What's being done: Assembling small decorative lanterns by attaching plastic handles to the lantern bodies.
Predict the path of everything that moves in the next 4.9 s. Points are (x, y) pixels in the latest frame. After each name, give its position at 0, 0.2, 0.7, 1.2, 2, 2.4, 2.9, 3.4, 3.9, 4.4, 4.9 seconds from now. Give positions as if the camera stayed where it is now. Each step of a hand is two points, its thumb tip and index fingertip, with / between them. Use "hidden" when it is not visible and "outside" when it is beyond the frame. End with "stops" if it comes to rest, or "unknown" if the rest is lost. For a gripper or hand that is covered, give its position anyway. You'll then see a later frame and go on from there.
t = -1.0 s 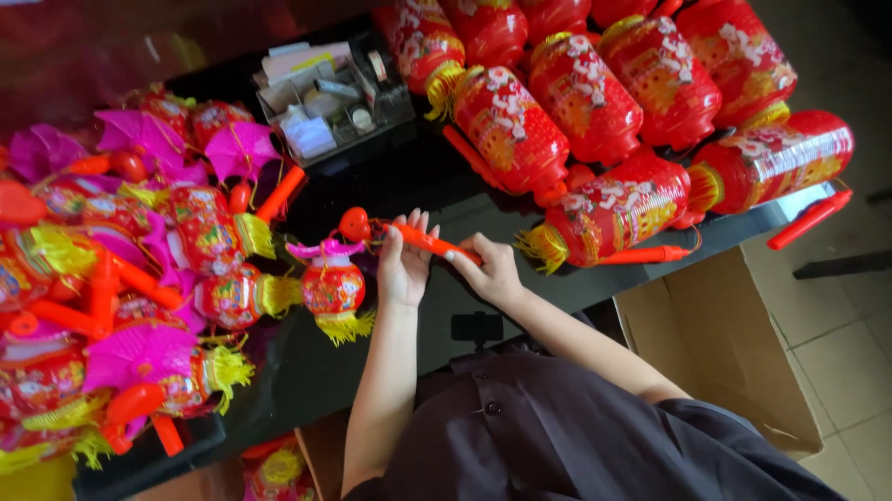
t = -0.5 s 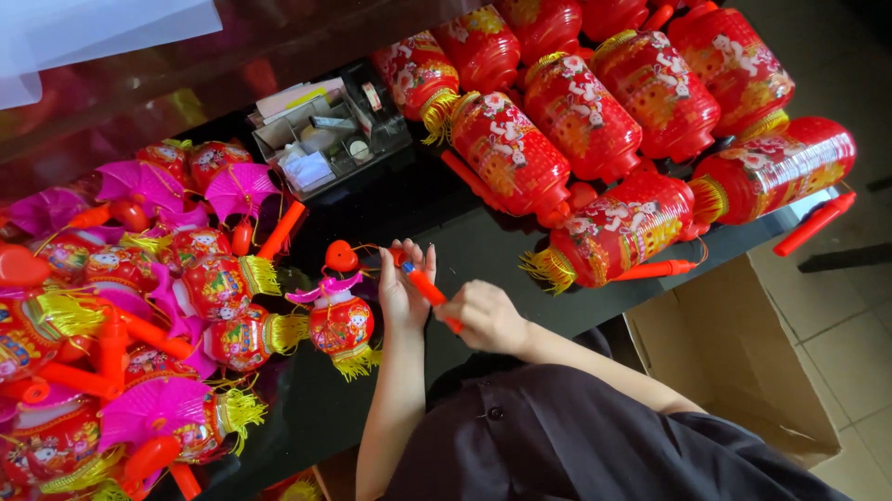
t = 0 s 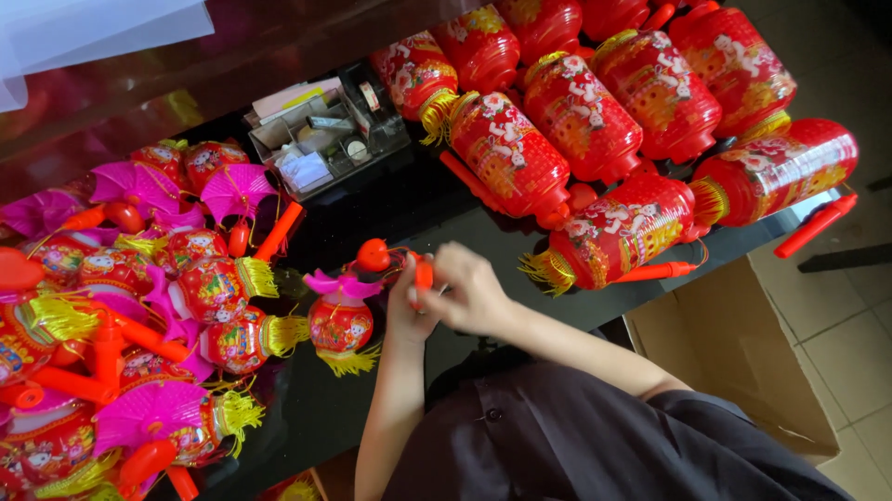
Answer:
red plastic tube handle: (424, 276) (418, 259) (430, 267) (437, 265) (462, 249) (442, 288) (439, 280) stops
left hand: (409, 257)/(425, 258) (405, 261)/(428, 262) (400, 257)/(416, 249) (392, 256)/(412, 246) (391, 261)/(409, 248) (400, 266)/(415, 251) (403, 266)/(408, 247) (405, 267)/(402, 246) (401, 267)/(401, 250) (403, 266)/(400, 246) (411, 265)/(403, 244)
right hand: (412, 296)/(433, 291) (408, 251)/(432, 250) (418, 286)/(428, 255) (432, 292)/(434, 265) (449, 251)/(446, 225) (443, 303)/(438, 296) (446, 297)/(441, 290) (448, 291)/(447, 285) (443, 291)/(449, 278) stops

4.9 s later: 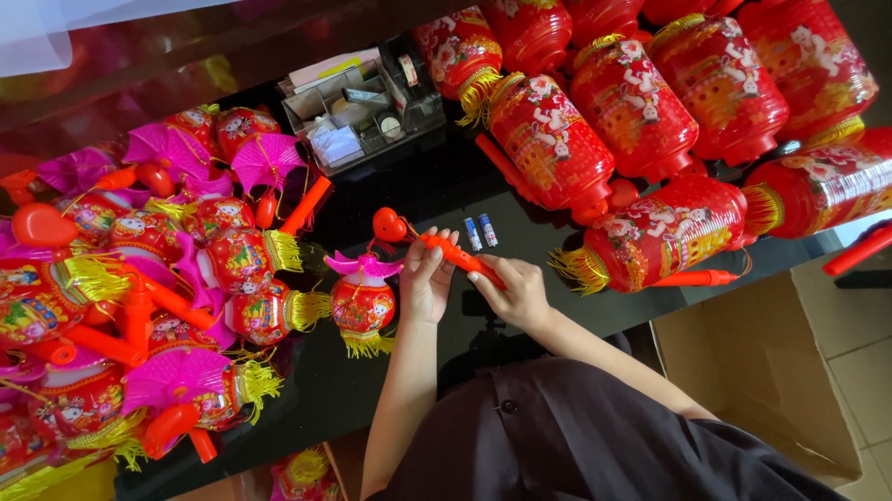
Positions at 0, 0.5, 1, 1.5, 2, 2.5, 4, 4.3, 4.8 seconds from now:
left hand: (438, 250)/(432, 227) (441, 250)/(433, 231) (443, 254)/(434, 229) (438, 249)/(435, 233) (445, 250)/(441, 231) (441, 247)/(439, 230) (448, 254)/(443, 237) (451, 256)/(446, 236) (475, 361)/(464, 303)

